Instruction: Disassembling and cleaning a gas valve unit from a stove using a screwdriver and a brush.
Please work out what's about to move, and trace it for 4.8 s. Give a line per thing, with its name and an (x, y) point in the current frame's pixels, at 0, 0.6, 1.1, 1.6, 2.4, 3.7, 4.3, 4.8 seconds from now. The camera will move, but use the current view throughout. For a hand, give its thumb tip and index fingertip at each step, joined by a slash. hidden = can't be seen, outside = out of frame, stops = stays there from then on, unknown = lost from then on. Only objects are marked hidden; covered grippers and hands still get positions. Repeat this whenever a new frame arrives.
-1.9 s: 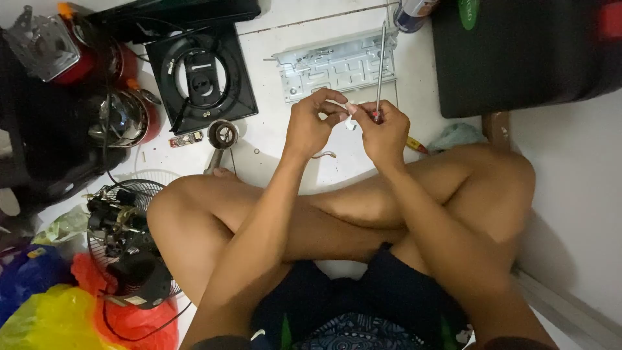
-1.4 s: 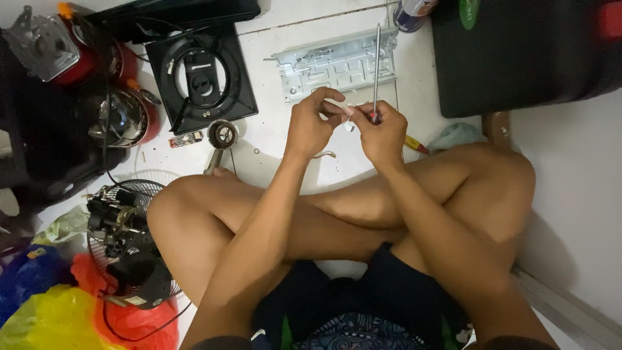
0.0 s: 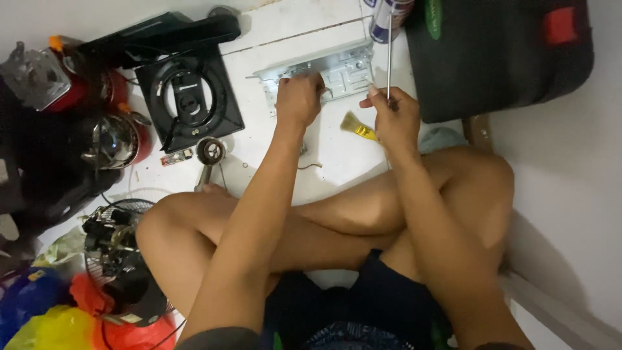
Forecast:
red-handled screwdriver: (389, 76) (387, 76) (387, 77) (392, 79) (354, 128) (349, 111) (324, 133) (318, 143)
metal gas valve with brass stem and copper tube: (302, 150) (302, 150) (302, 150) (302, 150) (302, 165) (272, 131) (258, 115) (250, 114)
left hand: (320, 90)/(321, 90) (320, 91)/(323, 90) (326, 90)/(327, 88) (301, 108)/(302, 100) (310, 177)/(297, 153) (264, 115)/(279, 104) (269, 119)/(252, 83) (247, 121)/(243, 84)
right hand: (374, 92)/(371, 100) (371, 89)/(368, 99) (372, 90)/(367, 99) (377, 91)/(373, 100) (356, 142)/(356, 141) (345, 129)/(343, 130) (329, 162)/(325, 145) (332, 173)/(325, 154)

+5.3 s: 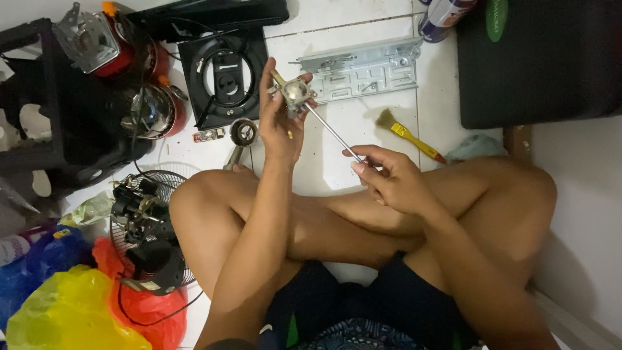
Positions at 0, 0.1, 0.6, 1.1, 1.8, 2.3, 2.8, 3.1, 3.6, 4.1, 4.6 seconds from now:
left hand: (279, 94)/(272, 60) (278, 95)/(289, 68) (279, 86)/(289, 71) (286, 90)/(290, 74) (287, 89)/(293, 73) (289, 88)/(298, 75) (287, 87)/(301, 74) (288, 86)/(302, 74) (297, 87)/(303, 75) (304, 86)/(308, 77) (303, 88)/(304, 90)
right hand: (356, 169)/(345, 155) (357, 172)/(343, 161) (359, 168)/(344, 163) (360, 168)/(346, 163) (361, 169)/(347, 165) (362, 166)/(348, 161) (364, 167)/(348, 162) (365, 167)/(349, 162) (367, 157)/(362, 183) (361, 163)/(359, 191) (347, 163)/(366, 161)

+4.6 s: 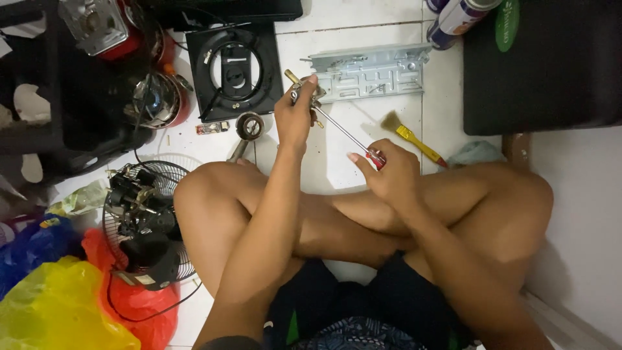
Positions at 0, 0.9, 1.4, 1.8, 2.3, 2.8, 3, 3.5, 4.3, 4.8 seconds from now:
red-handled screwdriver: (357, 143) (380, 134) stops
metal gas valve with brass stem and copper tube: (307, 92) (320, 81) stops
left hand: (313, 81)/(312, 83) (326, 106)/(323, 63) (331, 102)/(324, 61) (331, 102)/(322, 57) (331, 105)/(323, 59) (324, 108)/(321, 60) (328, 107)/(321, 60) (328, 102)/(322, 61) (329, 105)/(324, 62) (333, 104)/(325, 63)
right hand: (353, 159)/(371, 158) (396, 139)/(393, 151) (393, 147)/(408, 128) (391, 144)/(406, 141) (403, 135)/(401, 142) (404, 134)/(397, 146) (389, 144)/(402, 143) (395, 138)/(393, 146) (390, 144)/(397, 142) (385, 146)/(398, 138)

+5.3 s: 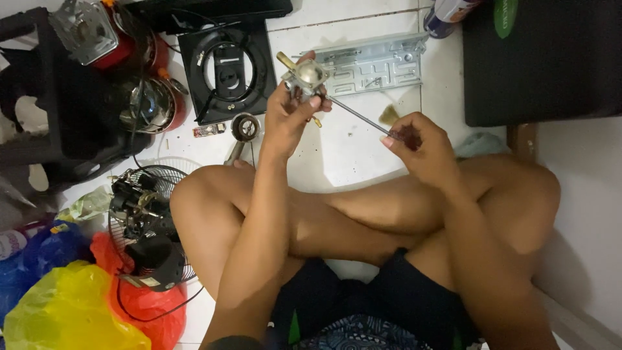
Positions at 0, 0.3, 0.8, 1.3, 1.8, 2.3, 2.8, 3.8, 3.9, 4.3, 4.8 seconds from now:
red-handled screwdriver: (377, 126) (408, 130) (431, 120) (433, 132) (438, 127) (489, 112) (488, 118) (449, 111) (427, 113) (387, 119) (353, 164)
metal gas valve with brass stem and copper tube: (307, 78) (300, 77) (308, 81) (322, 83) (420, 149) (454, 135) (455, 141) (436, 137) (422, 137) (390, 141) (363, 171)
small screw: hidden hidden hidden hidden hidden hidden hidden hidden (341, 114) (326, 106) (333, 96)
left hand: (321, 102)/(312, 58) (316, 101)/(304, 56) (322, 105)/(311, 63) (334, 108)/(325, 63) (407, 166)/(420, 119) (402, 185)/(412, 179) (428, 176)/(425, 177) (361, 134)/(372, 120) (344, 122)/(351, 104) (328, 110)/(332, 99) (328, 107)/(333, 95)
right hand: (386, 143)/(394, 135) (426, 143)/(432, 140) (424, 135)/(439, 136) (432, 135)/(430, 144) (414, 162)/(422, 136) (435, 142)/(450, 126) (437, 147)/(449, 130) (420, 147)/(434, 132) (407, 149)/(419, 132) (382, 155)/(391, 137) (361, 185)/(363, 169)

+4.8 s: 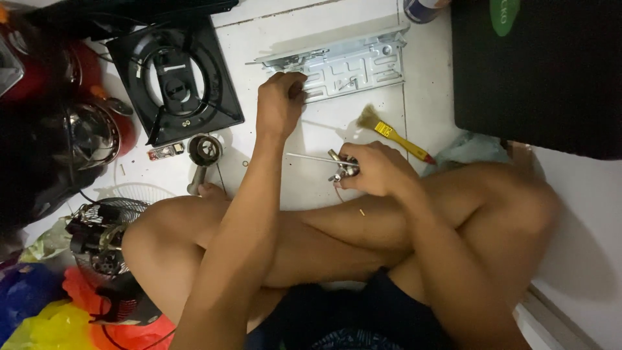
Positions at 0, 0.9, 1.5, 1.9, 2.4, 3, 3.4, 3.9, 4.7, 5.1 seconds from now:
red-handled screwdriver: (332, 161) (333, 160) (333, 160) (333, 161) (334, 163) (333, 162) (335, 163) (335, 161) (362, 115) (367, 106)
metal gas valve with brass stem and copper tube: (344, 169) (347, 170) (345, 171) (345, 172) (345, 172) (345, 172) (345, 173) (346, 171) (354, 131) (354, 127)
small screw: (303, 86) (317, 66) (317, 63) (325, 59) (322, 65) (316, 76) hidden hidden hidden hidden
left hand: (300, 94)/(305, 79) (324, 73)/(316, 58) (326, 68)/(321, 55) (327, 66)/(322, 50) (335, 73)/(325, 54) (317, 82)/(318, 68) (318, 95)/(319, 91) (319, 85)/(324, 84) (340, 151)/(338, 110) (338, 126)/(344, 106)
right hand: (342, 186)/(344, 166) (345, 190)/(349, 165) (346, 190)/(349, 166) (346, 190)/(348, 166) (344, 191)/(349, 168) (345, 192)/(349, 168) (350, 186)/(347, 169) (350, 183)/(349, 168) (345, 151)/(362, 114) (347, 149)/(360, 108)

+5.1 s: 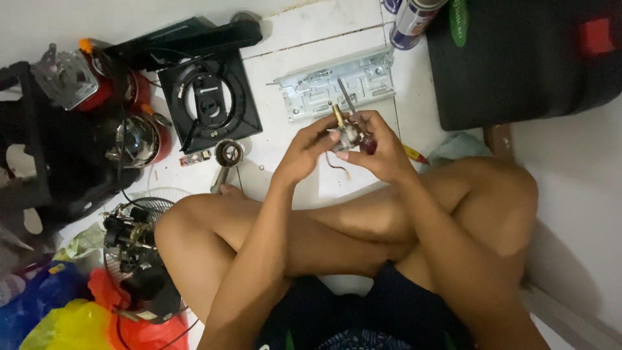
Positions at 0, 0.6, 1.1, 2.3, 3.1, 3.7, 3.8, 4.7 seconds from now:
red-handled screwdriver: (357, 118) (375, 107) (376, 102) (377, 105) (378, 110) (391, 106) (392, 108) (365, 103)
metal gas valve with brass stem and copper tube: (348, 135) (329, 115) (336, 116) (349, 122) (339, 116) (347, 114) (348, 117) (328, 127)
left hand: (334, 134)/(340, 120) (310, 102)/(329, 122) (323, 112)/(333, 108) (352, 142)/(346, 98) (334, 121)/(332, 99) (323, 116)/(323, 89) (319, 109)/(323, 92) (308, 102)/(334, 107)
right hand: (343, 153)/(352, 120) (348, 131)/(347, 121) (360, 117)/(351, 122) (363, 126)/(352, 105) (359, 127)/(348, 112) (376, 113)/(360, 105) (377, 114)/(360, 109) (354, 129)/(354, 123)

